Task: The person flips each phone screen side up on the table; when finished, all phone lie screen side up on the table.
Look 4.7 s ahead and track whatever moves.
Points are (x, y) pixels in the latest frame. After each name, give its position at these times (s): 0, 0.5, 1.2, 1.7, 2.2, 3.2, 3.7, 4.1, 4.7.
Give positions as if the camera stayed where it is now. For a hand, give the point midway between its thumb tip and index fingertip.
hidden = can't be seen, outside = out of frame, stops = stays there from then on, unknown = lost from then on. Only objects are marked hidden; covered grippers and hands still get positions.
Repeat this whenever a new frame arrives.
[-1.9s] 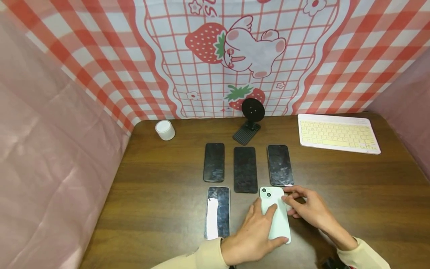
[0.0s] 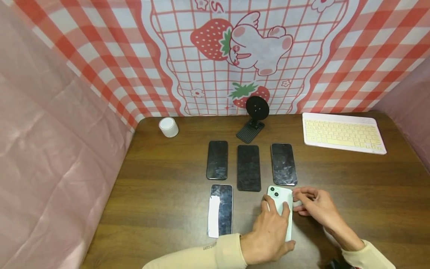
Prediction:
left hand: (290, 221) (292, 220) (291, 215) (282, 213) (276, 208) (271, 209) (268, 210) stops
right hand: (293, 193) (295, 193) (285, 199) (283, 199) stops

